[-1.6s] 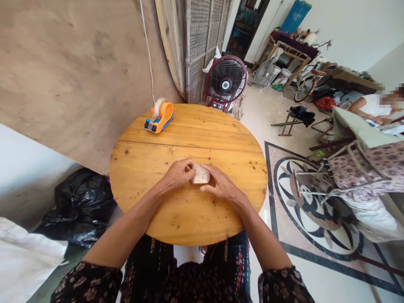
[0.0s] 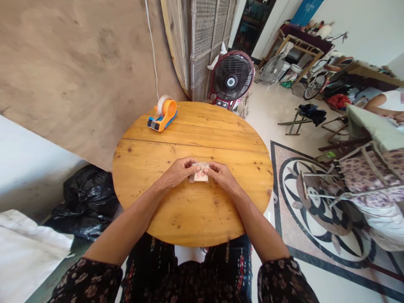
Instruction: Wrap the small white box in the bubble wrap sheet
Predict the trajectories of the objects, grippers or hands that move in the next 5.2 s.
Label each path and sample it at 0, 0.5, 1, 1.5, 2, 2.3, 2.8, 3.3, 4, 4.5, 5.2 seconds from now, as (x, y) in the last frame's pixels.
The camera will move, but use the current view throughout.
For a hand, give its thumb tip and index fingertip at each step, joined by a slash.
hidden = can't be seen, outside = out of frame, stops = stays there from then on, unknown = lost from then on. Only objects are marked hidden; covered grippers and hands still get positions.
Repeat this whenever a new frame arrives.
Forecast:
left hand: (201, 168)/(200, 166) (203, 172)/(199, 154) (202, 174)/(201, 154) (202, 176)/(202, 155) (202, 175)/(203, 155) (203, 175)/(204, 157) (205, 175)/(206, 167) (206, 173)/(206, 169) stops
right hand: (204, 170)/(202, 168) (204, 173)/(203, 169) (209, 170)/(206, 166) (209, 167)/(207, 165) (205, 160)/(205, 163) (205, 162)/(205, 165) (206, 165)/(203, 166) (206, 170)/(202, 172) stops

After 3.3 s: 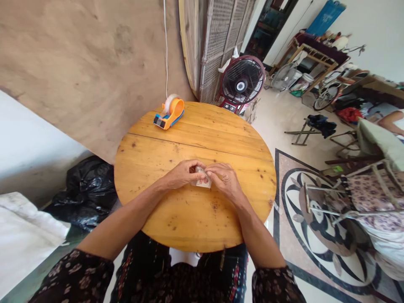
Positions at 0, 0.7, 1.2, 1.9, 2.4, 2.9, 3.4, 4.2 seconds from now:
small white box: (203, 178) (202, 177) (201, 175) (203, 175) (203, 176) (204, 176) (204, 173) (205, 170)
left hand: (207, 176)/(208, 171) (204, 176)/(208, 170) (206, 175)/(208, 171) (205, 175)/(207, 171) (205, 175)/(207, 171) (205, 175)/(208, 170) (205, 171)/(208, 169) (200, 172)/(202, 163)
right hand: (208, 172)/(204, 174) (206, 171)/(202, 173) (208, 173)/(203, 171) (206, 175)/(204, 170) (208, 170)/(204, 172) (215, 174)/(215, 158) (208, 178)/(208, 163) (207, 180)/(210, 160)

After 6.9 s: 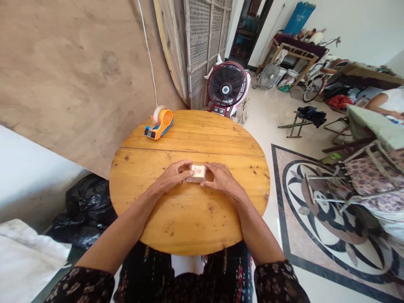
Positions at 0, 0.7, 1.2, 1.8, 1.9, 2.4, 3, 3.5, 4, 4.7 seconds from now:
left hand: (194, 172)/(193, 164) (195, 173)/(195, 165) (196, 174)/(198, 168) (195, 174)/(196, 167) (195, 174)/(196, 166) (191, 169)/(191, 164) (193, 173)/(194, 165) (194, 174)/(194, 166) (196, 176)/(198, 167) (197, 178)/(201, 172)
right hand: (201, 185)/(203, 167) (200, 184)/(203, 169) (199, 185)/(206, 178) (199, 185)/(206, 178) (199, 184)/(206, 178) (216, 174)/(210, 166) (202, 186)/(203, 160) (203, 187)/(201, 163) (201, 170)/(200, 166) (201, 168)/(199, 171)

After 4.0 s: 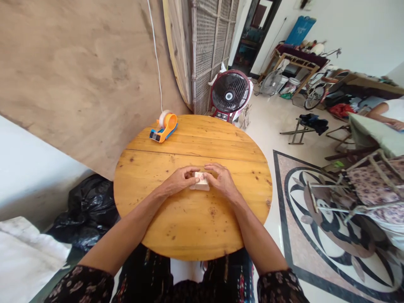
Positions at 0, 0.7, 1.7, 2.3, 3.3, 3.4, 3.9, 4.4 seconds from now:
left hand: (199, 179)/(201, 170) (200, 181)/(204, 175) (201, 180)/(205, 173) (201, 180)/(205, 175) (198, 188)/(199, 168) (199, 188)/(200, 168) (197, 185)/(199, 168) (197, 180)/(198, 173)
right hand: (204, 174)/(203, 170) (204, 171)/(202, 174) (208, 175)/(202, 169) (204, 173)/(199, 173) (204, 190)/(203, 166) (203, 189)/(202, 166) (201, 189)/(202, 166) (200, 175)/(200, 169)

